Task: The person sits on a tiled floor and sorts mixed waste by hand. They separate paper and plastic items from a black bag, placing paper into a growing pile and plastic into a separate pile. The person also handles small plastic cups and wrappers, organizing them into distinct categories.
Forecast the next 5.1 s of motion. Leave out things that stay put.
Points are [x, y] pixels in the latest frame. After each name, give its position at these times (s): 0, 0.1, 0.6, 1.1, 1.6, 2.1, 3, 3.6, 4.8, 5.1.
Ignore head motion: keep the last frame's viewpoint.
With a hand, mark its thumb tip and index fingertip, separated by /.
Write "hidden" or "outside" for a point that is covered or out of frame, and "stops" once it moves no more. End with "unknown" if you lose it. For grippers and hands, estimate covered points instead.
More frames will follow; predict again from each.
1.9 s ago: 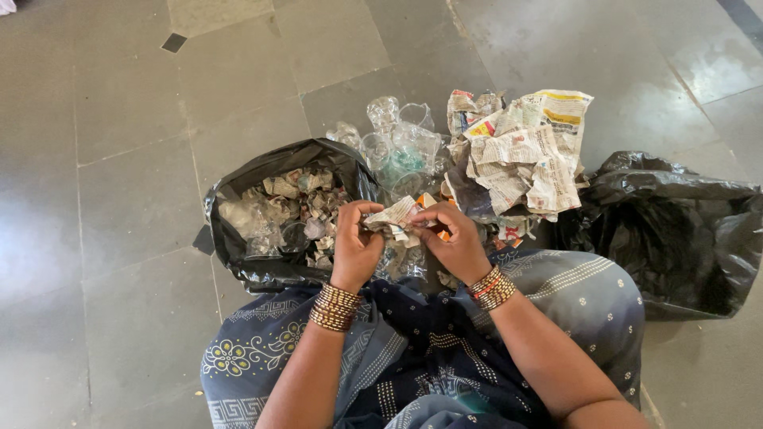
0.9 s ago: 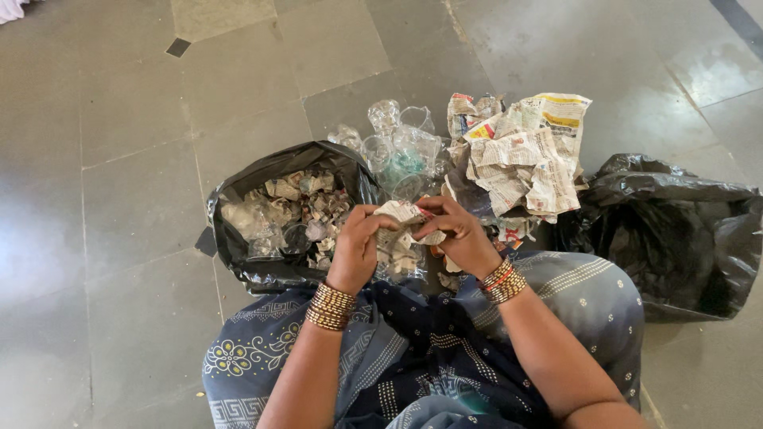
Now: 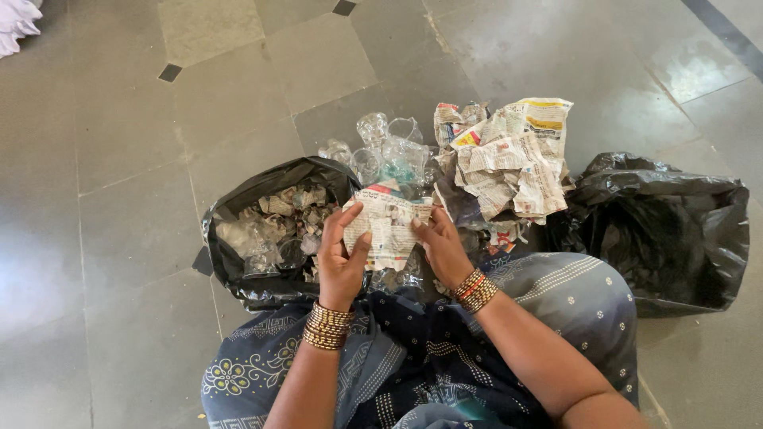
large white newspaper piece with red and blue edging: [386, 229] [390, 230] [407, 221] [503, 170] [500, 172] [504, 177] [506, 167] stops
newspaper strip with dark panel and red lettering: hidden hidden hidden hidden hidden hidden [368, 230] [393, 234] [397, 227] [393, 218]
left hand: [370, 233]/[358, 205] [370, 234]/[358, 203] [385, 239]/[355, 198] [357, 232]/[335, 198] [330, 223]/[316, 201] [324, 251]/[319, 244] [368, 236]/[363, 214] [394, 242]/[392, 226] [382, 232]/[372, 237] [368, 227]/[360, 227]
right hand: [417, 223]/[413, 216] [424, 220]/[421, 222] [450, 191]/[452, 196] [547, 161]/[560, 154] [494, 173]/[495, 161] [496, 177]/[491, 168] [402, 240]/[400, 217] [401, 243]/[402, 225] [406, 244]/[403, 240] [412, 235]/[404, 224]

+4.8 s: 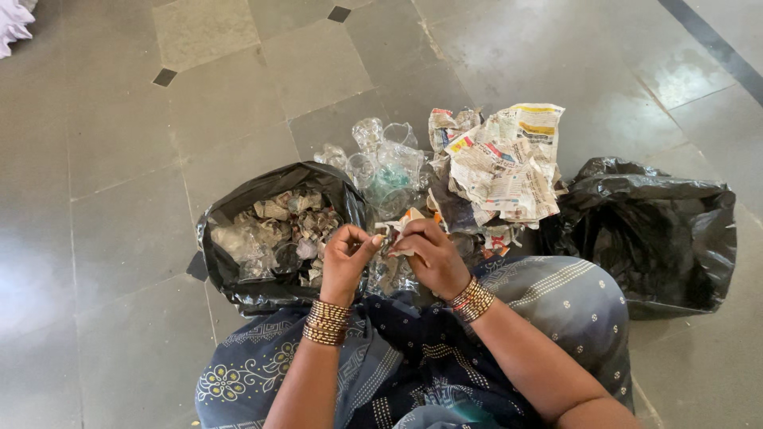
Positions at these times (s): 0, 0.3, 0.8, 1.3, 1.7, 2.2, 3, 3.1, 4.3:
newspaper strip with dark panel and red lettering: [395, 234] [390, 225] [374, 224] [393, 230] [407, 234] [439, 245] [452, 237] [460, 227] [494, 192]
left hand: [379, 239]/[369, 244] [365, 234]/[358, 234] [328, 223]/[329, 218] [367, 232]/[337, 213] [388, 242]/[387, 239] [429, 263]/[423, 260] [435, 263]/[430, 261] [437, 266]/[434, 263] [425, 264]/[422, 258]
right hand: [403, 251]/[400, 247] [409, 242]/[402, 231] [417, 242]/[406, 231] [410, 233]/[411, 227] [426, 216]/[424, 206] [454, 207]/[445, 211] [473, 188]/[468, 192] [491, 176]/[484, 176] [454, 200]/[494, 168]

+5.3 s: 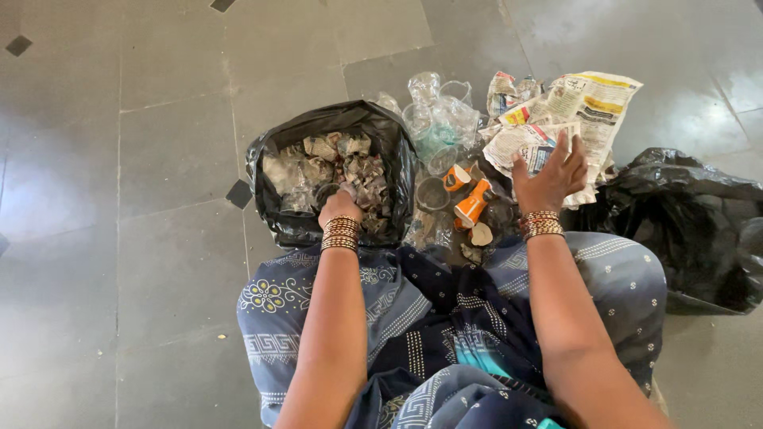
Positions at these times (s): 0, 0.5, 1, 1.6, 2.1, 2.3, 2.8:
crumpled beige newspaper scrap: hidden [381, 189] [424, 200] [442, 189] [425, 193] [419, 192] [429, 178]
left hand: [352, 206]/[347, 199] [365, 177]/[362, 177] [402, 183]/[403, 184] [427, 195]/[415, 191] [400, 180]/[397, 180] [387, 175]/[385, 178] [400, 184]/[408, 172]
right hand: [515, 160]/[563, 133] [481, 180]/[483, 165] [425, 222]/[440, 172] [455, 187]/[459, 176] [457, 184]/[456, 179] [450, 187]/[453, 173] [450, 179]/[455, 158]

